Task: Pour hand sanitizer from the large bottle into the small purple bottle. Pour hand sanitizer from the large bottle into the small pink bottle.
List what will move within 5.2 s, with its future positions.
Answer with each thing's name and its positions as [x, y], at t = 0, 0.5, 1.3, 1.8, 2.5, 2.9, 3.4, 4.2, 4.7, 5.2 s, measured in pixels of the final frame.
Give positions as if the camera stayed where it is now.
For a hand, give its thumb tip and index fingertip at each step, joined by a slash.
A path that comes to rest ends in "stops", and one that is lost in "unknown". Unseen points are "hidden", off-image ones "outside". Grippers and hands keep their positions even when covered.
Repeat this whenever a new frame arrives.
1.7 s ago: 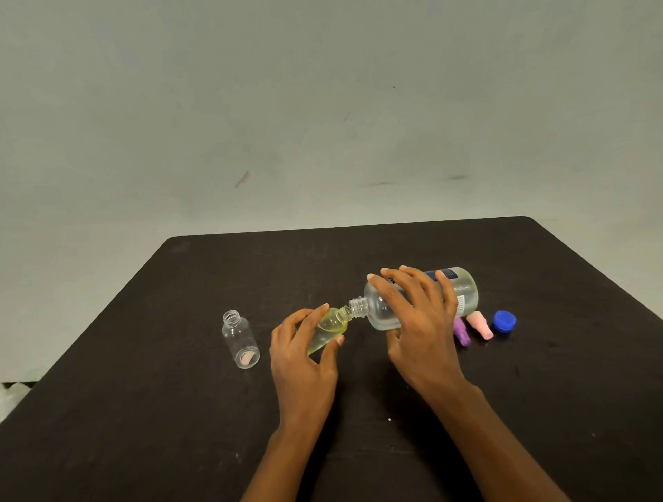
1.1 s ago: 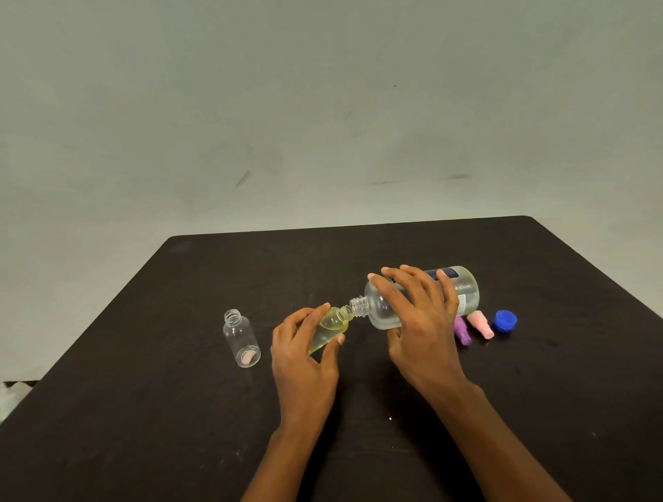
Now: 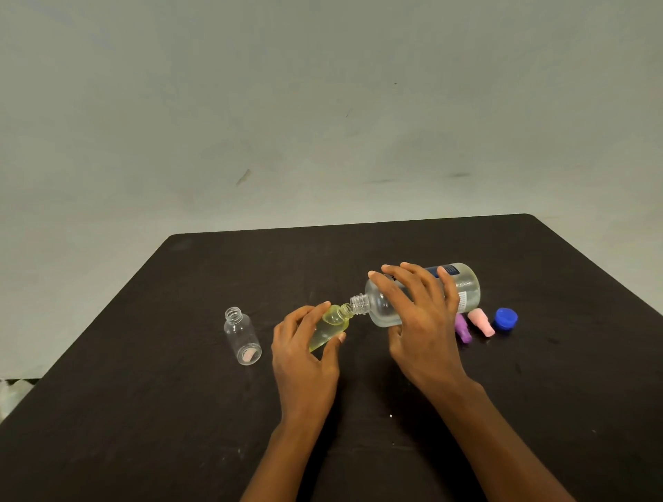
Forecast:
small yellow bottle: [328, 327] [329, 327] [317, 319] [297, 292] stops
small clear bottle: [242, 336] [242, 336] [242, 336] [242, 336] [242, 336] [242, 327] [328, 331] stops
left hand: [340, 337]/[329, 303] [340, 338]/[330, 304] [329, 322]/[310, 303] [309, 293]/[285, 279] [301, 320]/[289, 304] [259, 317]/[227, 310] [357, 338]/[333, 299] [359, 341]/[335, 310] stops

